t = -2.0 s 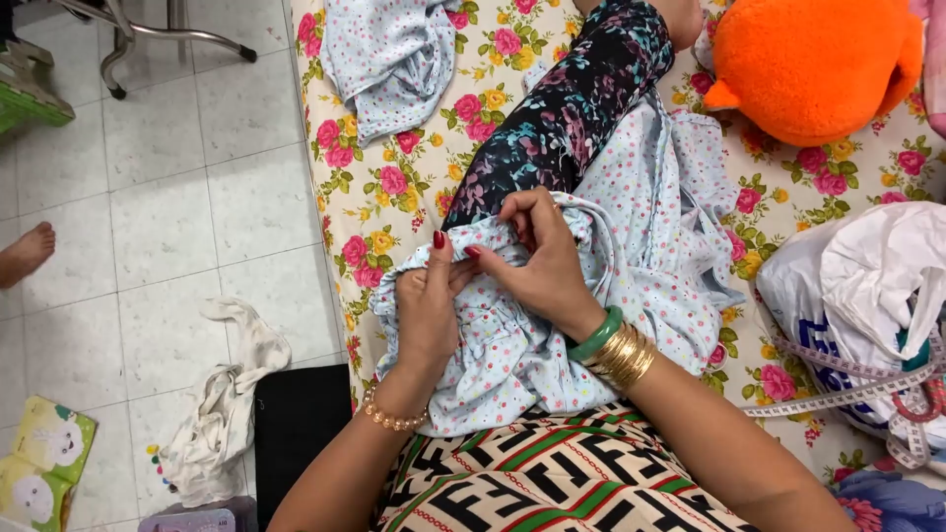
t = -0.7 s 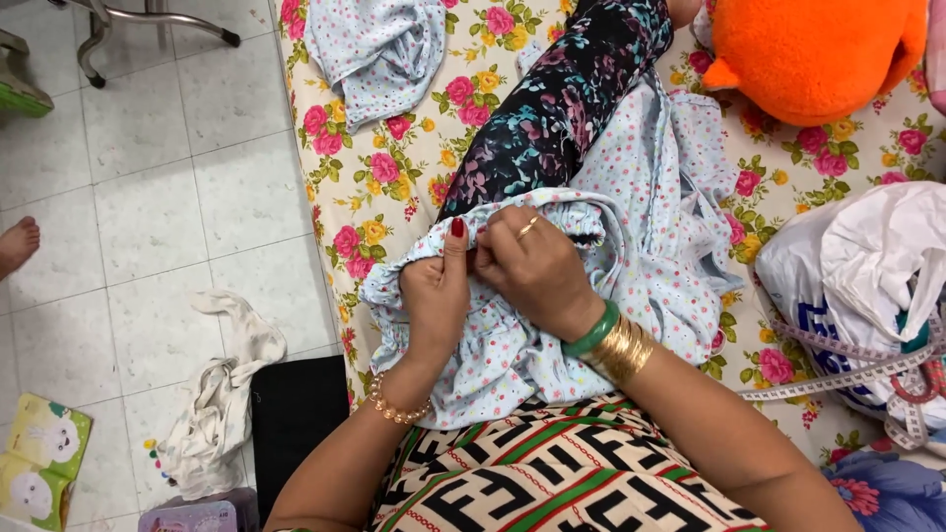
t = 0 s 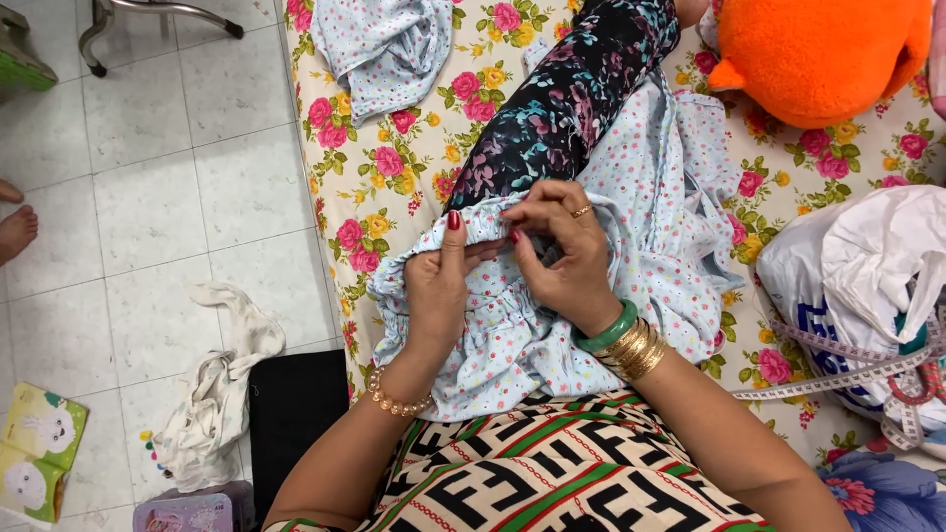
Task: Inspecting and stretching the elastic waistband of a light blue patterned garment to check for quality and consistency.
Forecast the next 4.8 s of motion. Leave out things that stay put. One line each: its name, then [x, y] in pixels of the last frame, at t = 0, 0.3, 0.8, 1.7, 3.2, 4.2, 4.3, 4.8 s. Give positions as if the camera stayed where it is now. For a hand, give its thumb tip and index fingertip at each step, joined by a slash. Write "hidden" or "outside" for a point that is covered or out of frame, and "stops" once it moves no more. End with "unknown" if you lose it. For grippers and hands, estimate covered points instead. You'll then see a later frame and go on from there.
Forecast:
light blue dotted pants with elastic waistband: [576, 273] [580, 267] [558, 270] [546, 273] [555, 275] [539, 280] stops
left hand: [461, 222]/[496, 252] [462, 230]/[495, 276] [380, 241]/[429, 247] [442, 245]/[450, 306] [443, 247]/[471, 275] [475, 236]/[482, 280] [469, 240]/[456, 298] [443, 235]/[452, 297]
right hand: [513, 229]/[506, 211] [508, 246]/[498, 209] [583, 221]/[562, 229] [562, 249]/[545, 262] [493, 248]/[486, 243] [513, 242]/[492, 253] [536, 243]/[502, 250] [640, 201]/[647, 189]

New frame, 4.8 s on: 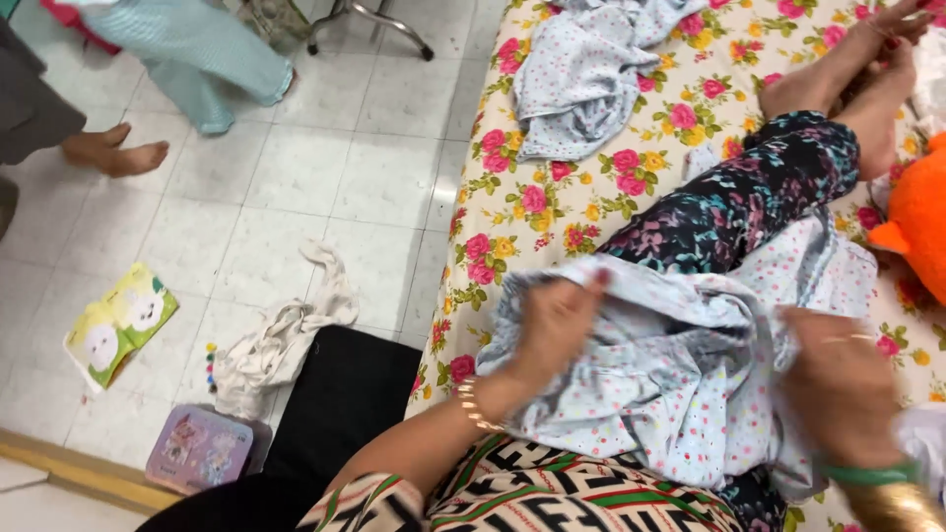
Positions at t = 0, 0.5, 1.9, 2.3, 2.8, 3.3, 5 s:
left hand: [602, 277]/[587, 333] [595, 294]/[595, 273] [593, 299]/[614, 290] [563, 294]/[584, 288] [565, 294]/[584, 287] [586, 304]/[596, 287] unknown
right hand: [781, 320]/[791, 312] [747, 365]/[769, 374] [672, 289]/[664, 264] [620, 292]/[656, 265] [644, 294]/[647, 276] [649, 281]/[641, 277] unknown

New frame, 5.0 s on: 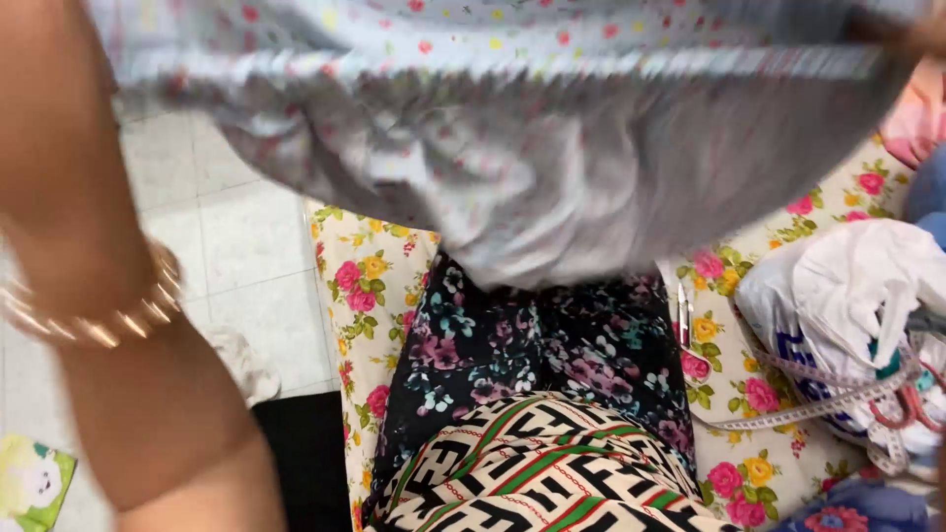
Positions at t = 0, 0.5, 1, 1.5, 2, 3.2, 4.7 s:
light blue dotted pants with elastic waistband: hidden [603, 50] [559, 178] [560, 182] [555, 185] [543, 201] [540, 197]

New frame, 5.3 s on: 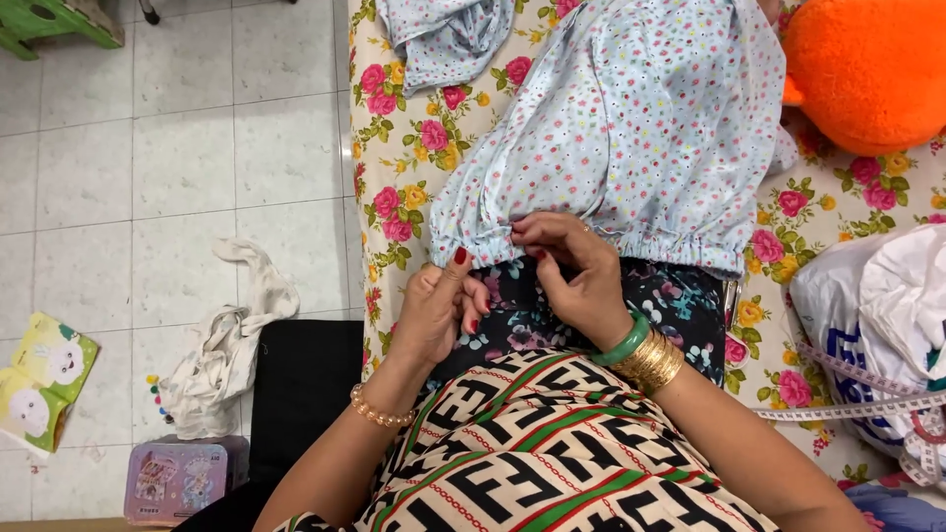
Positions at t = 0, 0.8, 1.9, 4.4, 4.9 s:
light blue dotted pants with elastic waistband: [628, 140] [632, 146] [630, 148] [629, 140] [650, 139]
left hand: [466, 243]/[489, 302] [458, 239]/[478, 291] [488, 243]/[485, 224] [501, 252]/[497, 208] [504, 252]/[512, 224]
right hand: [532, 248]/[522, 238] [555, 234]/[548, 243] [575, 247]/[575, 223] unknown

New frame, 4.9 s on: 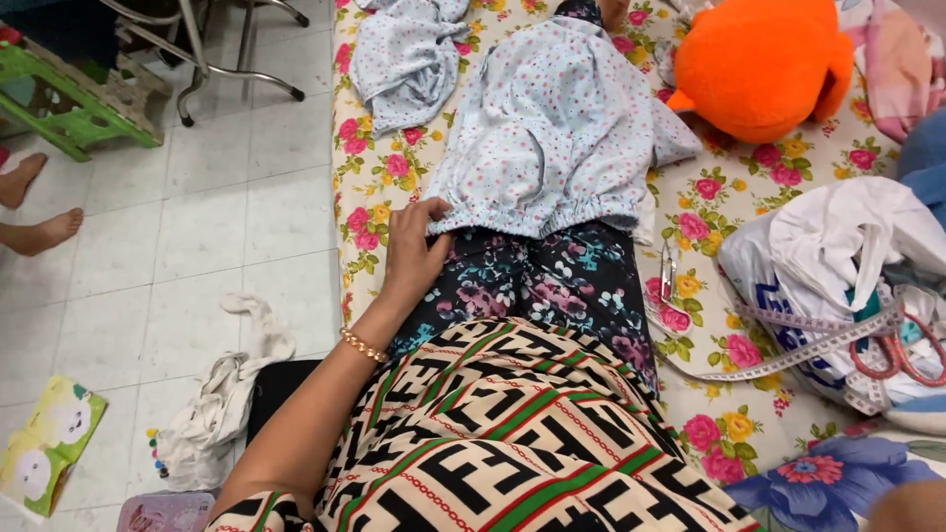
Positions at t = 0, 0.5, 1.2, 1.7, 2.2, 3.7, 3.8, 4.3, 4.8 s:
light blue dotted pants with elastic waistband: [547, 133] [540, 124] [515, 207] [506, 223] [507, 228] [504, 221] stops
left hand: [447, 241]/[448, 212] [437, 236]/[442, 224] [448, 301]/[430, 330] [455, 326]/[463, 338] [473, 338]/[477, 356] [488, 323]/[512, 317] [489, 323]/[512, 317] [475, 309]/[496, 301] [490, 321]/[516, 319]
right hand: [719, 242]/[699, 222] [528, 230]/[525, 208] [616, 275]/[643, 308] [525, 330]/[538, 350] [544, 328]/[543, 323] [519, 329]/[513, 323] [517, 325]/[514, 323] [621, 291]/[621, 289] [528, 336]/[529, 322]

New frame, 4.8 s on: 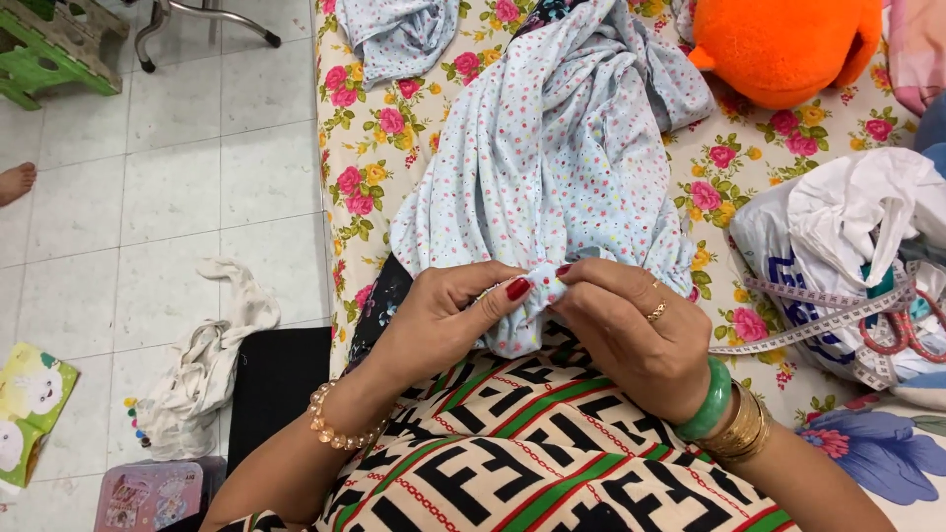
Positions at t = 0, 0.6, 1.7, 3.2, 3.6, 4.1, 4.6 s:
light blue dotted pants with elastic waistband: [544, 177] [545, 176] [546, 176] [551, 181] [554, 171] [562, 177] [568, 177]
left hand: [520, 290]/[545, 288] [513, 305]/[525, 294] [558, 314]/[561, 276] [533, 327]/[526, 312] [533, 305]/[529, 312] [525, 323]/[525, 351] [556, 314]/[545, 340]
right hand: [563, 307]/[566, 292] [578, 286]/[570, 302] [590, 284]/[586, 309] [612, 317]/[605, 316] [608, 300]/[627, 306] [605, 329]/[600, 317] [575, 305]/[575, 299]

